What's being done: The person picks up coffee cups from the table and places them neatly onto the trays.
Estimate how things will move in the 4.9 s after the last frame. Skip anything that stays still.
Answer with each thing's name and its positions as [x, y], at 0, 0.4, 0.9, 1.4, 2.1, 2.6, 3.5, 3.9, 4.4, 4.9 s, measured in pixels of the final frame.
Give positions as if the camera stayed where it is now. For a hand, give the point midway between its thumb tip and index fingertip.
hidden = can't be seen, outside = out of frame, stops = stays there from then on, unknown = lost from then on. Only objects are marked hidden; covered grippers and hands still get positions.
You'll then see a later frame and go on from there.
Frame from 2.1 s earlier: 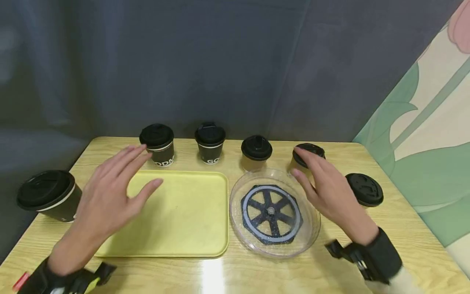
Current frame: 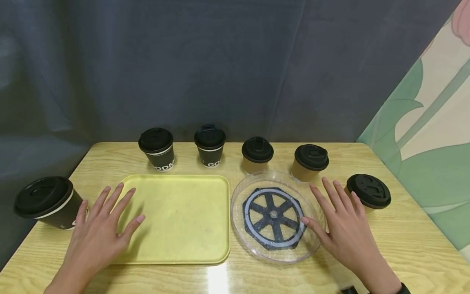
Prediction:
left hand: [144, 202] [145, 202] [144, 204] [148, 203] [163, 189] [166, 181] [166, 179] unknown
right hand: [310, 203] [310, 202] [309, 205] [309, 202] [295, 175] [284, 169] stops

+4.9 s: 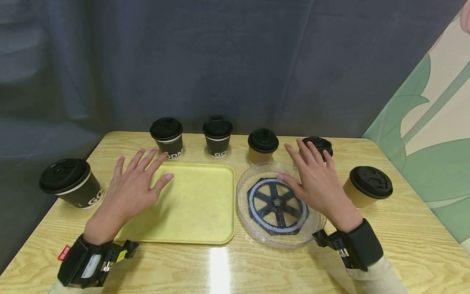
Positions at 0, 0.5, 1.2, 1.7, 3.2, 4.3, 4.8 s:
right hand: [288, 161] [284, 164] [277, 166] [272, 169] [265, 172] [244, 168] [221, 163]

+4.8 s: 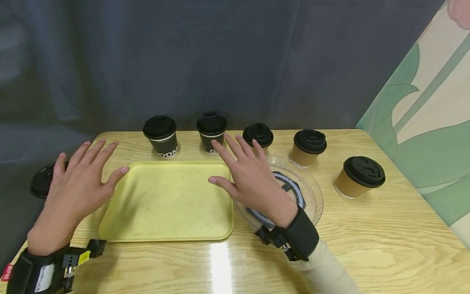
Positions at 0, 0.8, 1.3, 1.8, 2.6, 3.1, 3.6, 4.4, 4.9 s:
left hand: [126, 156] [119, 155] [114, 153] [108, 154] [97, 155] [94, 156] [88, 156] [86, 159] [85, 160]
right hand: [217, 160] [211, 168] [211, 170] [207, 175] unknown

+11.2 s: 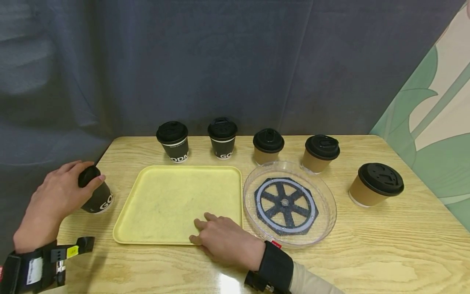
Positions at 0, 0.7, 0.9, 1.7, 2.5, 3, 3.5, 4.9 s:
black coffee cup with lid: [81, 189] [80, 189] [81, 188] [93, 177] [108, 173] [110, 173] [115, 172] [128, 170]
left hand: [101, 168] [101, 170] [101, 168] [113, 159] [127, 156] [131, 155] [138, 155] [147, 156]

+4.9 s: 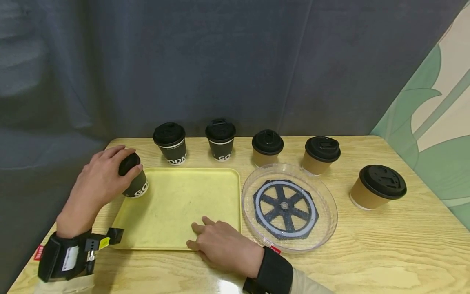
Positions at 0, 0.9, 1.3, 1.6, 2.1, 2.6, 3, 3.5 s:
black coffee cup with lid: [123, 174] [136, 175] [139, 176] [140, 176] [143, 175] stops
left hand: [143, 159] [154, 162] [157, 163] [158, 162] [161, 161] stops

